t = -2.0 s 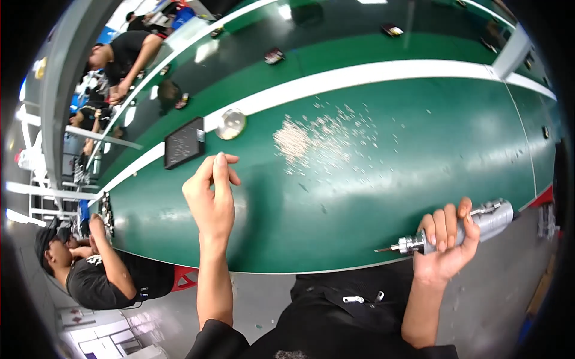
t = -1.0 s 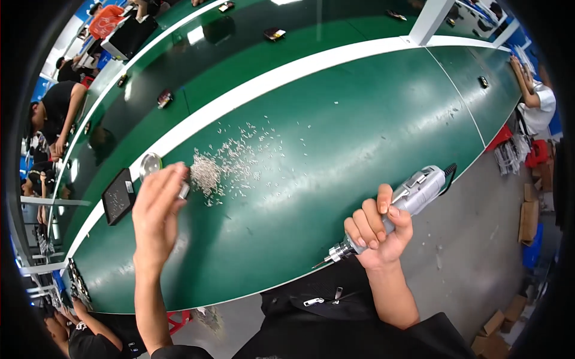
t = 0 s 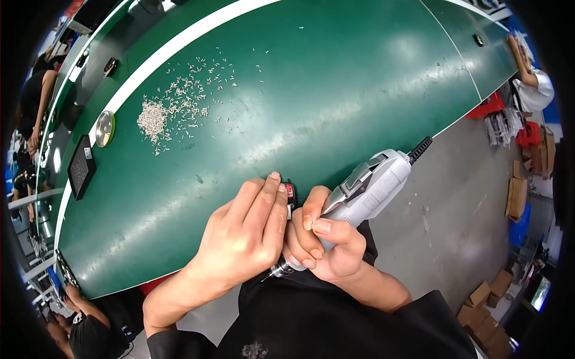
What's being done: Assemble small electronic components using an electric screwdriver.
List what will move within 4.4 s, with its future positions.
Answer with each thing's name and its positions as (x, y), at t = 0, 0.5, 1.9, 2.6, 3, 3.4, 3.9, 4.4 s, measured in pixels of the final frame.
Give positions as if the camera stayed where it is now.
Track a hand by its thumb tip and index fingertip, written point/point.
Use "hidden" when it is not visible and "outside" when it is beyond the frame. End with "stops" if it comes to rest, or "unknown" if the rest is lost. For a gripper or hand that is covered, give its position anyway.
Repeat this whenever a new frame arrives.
silver electric screwdriver: (349, 203) (369, 195) (369, 164) (361, 170) (381, 174) (379, 185) (400, 141) (399, 142)
small black and red electronic component: (287, 197) (288, 204) (294, 205) (298, 205) (297, 206) (296, 208) (93, 217) (77, 218)
left hand: (267, 210)/(276, 186) (275, 218)/(278, 195) (271, 231)/(281, 201) (273, 225)/(281, 201) (276, 236)/(282, 205) (275, 234)/(280, 203) (123, 209)/(101, 194) (146, 146)/(143, 144)
right hand: (322, 223)/(316, 224) (349, 208)/(341, 210) (389, 140)/(364, 135) (371, 152)/(351, 155) (290, 207)/(306, 191) (278, 242)/(287, 212) (391, 141)/(383, 143) (392, 143)/(385, 145)

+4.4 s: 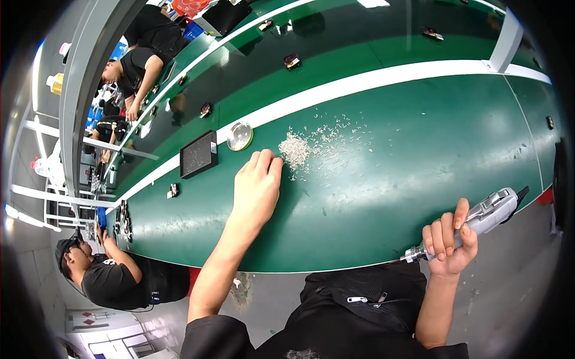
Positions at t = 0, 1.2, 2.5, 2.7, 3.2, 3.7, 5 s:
silver electric screwdriver: (469, 224) (461, 260) (458, 232) (454, 237) (455, 237) (454, 237) (433, 254)
small black and red electronic component: (206, 109) (206, 109) (206, 109) (206, 109) (182, 129) (309, 168) (393, 240)
tiny silver screw: (281, 159) (370, 270) (378, 255) (377, 257) (375, 258) (372, 259) hidden
left hand: (278, 166)/(277, 164) (366, 269)/(370, 269) (248, 184)/(245, 164) (184, 131)/(175, 123) (186, 136)/(183, 123) (297, 183)/(312, 149) (373, 252)/(384, 234)
right hand: (465, 224)/(460, 225) (492, 252)/(484, 246) (476, 218)/(469, 219) (462, 220)/(457, 222) (457, 224)/(454, 227) (453, 227)/(449, 225) (414, 257)/(412, 253)

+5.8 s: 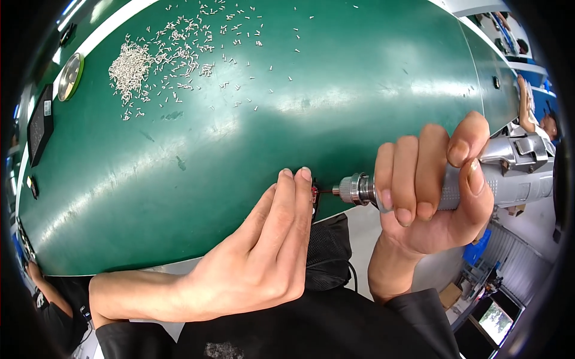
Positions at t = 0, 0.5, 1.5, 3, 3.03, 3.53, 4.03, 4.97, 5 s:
silver electric screwdriver: (454, 180) (476, 224) (439, 173) (444, 172) (442, 176) (469, 280) (459, 285) (410, 185) (409, 182)
small black and red electronic component: (312, 199) (311, 200) (78, 193) (43, 193) stops
small black and red electronic component: (66, 34) (66, 34) (66, 34) (66, 34) (66, 34) (66, 34) (66, 34) (41, 93) (40, 95)
tiny silver screw: hidden hidden hidden (139, 146) (153, 163) (269, 295) (280, 270) (298, 223) (296, 221)
left hand: (276, 224)/(290, 194) (273, 237)/(291, 196) (85, 205)/(76, 189) (132, 158)/(133, 145) (143, 172)/(145, 158) (255, 294)/(274, 281) (275, 261)/(276, 263) unknown
right hand: (480, 170)/(460, 156) (385, 235)/(401, 210) (447, 166)/(439, 161) (450, 161)/(443, 157) (451, 161)/(446, 156) (512, 266)/(510, 258) (493, 282)/(495, 268) (418, 171)/(410, 170) (417, 170)/(409, 169)

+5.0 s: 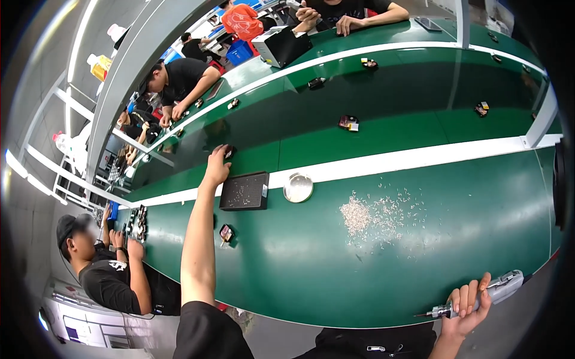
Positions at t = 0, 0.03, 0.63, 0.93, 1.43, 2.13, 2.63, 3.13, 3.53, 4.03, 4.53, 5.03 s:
silver electric screwdriver: (481, 296) (481, 295) (482, 300) (480, 292) (476, 309) (451, 320) (472, 311) (485, 291) (479, 293) (483, 295) (493, 280) (492, 279)
small black and red electronic component: (229, 152) (227, 152) (279, 156) (403, 295) (424, 289) (428, 303) (425, 303) (423, 305) (424, 305) (422, 302) (223, 244) (210, 244)
tiny silver screw: (416, 316) (415, 315) (413, 319) (413, 315) (413, 337) hidden hidden hidden hidden hidden hidden hidden
left hand: (228, 162)/(225, 144) (228, 162)/(226, 143) (275, 170)/(283, 150) (381, 296)/(402, 282) (407, 294)/(421, 287) (405, 307)/(423, 295) (405, 310)/(417, 297) (399, 311)/(414, 298) (398, 314)/(415, 299) (400, 313)/(418, 298) (255, 253)/(237, 234) (333, 207)/(332, 204)
right hand: (486, 287)/(483, 288) (486, 287)/(482, 287) (486, 292)/(483, 291) (483, 286)/(479, 285) (477, 304)/(474, 303) (434, 317)/(433, 315) (460, 316)/(457, 313) (498, 283)/(488, 280) (486, 286)/(479, 287) (454, 317)/(457, 308) (492, 281)/(489, 280) (492, 273)/(489, 274)

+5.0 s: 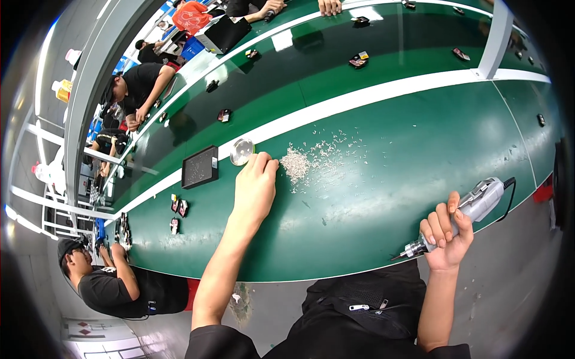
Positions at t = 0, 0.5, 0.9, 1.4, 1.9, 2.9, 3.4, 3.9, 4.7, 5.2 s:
silver electric screwdriver: (460, 215) (458, 219) (459, 247) (455, 253) (448, 248) (464, 245) (450, 255) (423, 262) (448, 220) (441, 207)
small black and red electronic component: (225, 115) (225, 115) (225, 115) (225, 115) (225, 115) (261, 142) (387, 240) (388, 245) (389, 250) (388, 251)
tiny silver screw: (279, 161) (275, 201) (364, 275) (365, 276) (366, 264) (388, 268) (374, 292) hidden hidden hidden
left hand: (275, 168)/(274, 165) (280, 210)/(279, 213) (351, 265)/(359, 271) (362, 272)/(370, 275) (361, 260)/(367, 251) (259, 158)/(260, 130) (371, 251)/(390, 230) (376, 251)/(387, 239) (365, 268)/(381, 243) (364, 272)/(378, 247)
right hand: (459, 209)/(455, 210) (457, 210)/(453, 211) (475, 231)/(468, 229) (478, 237)/(472, 234) (469, 231)/(463, 226) (462, 234)/(460, 233) (444, 251)/(441, 250) (403, 260)/(401, 256) (457, 207)/(444, 201) (406, 218)/(413, 214)

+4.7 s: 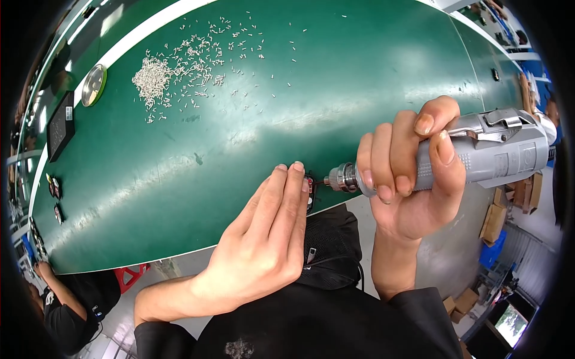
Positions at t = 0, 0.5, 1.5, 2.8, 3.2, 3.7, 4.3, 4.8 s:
silver electric screwdriver: (436, 160) (440, 138) (424, 143) (445, 208) (447, 223) (441, 214) (438, 206) (444, 178)
small black and red electronic component: (308, 192) (307, 191) (63, 217) stops
small black and red electronic component: outside outside outside outside outside outside outside (93, 39)
tiny silver screw: hidden hidden hidden (271, 237) (279, 248) (285, 244) (295, 223) (311, 202)
left hand: (276, 222)/(295, 184) (276, 228)/(290, 189) (120, 149)/(106, 127) (262, 229)/(263, 230) (262, 235)/(278, 255) (271, 223)/(283, 253) (282, 210)/(284, 222) (96, 41)/(83, 42)
right hand: (454, 140)/(427, 124) (360, 154)/(369, 144) (427, 131)/(421, 130) (470, 179)/(465, 176) (485, 202)/(480, 195) (480, 189)/(475, 185) (470, 188)/(465, 182) (452, 154)/(449, 153)

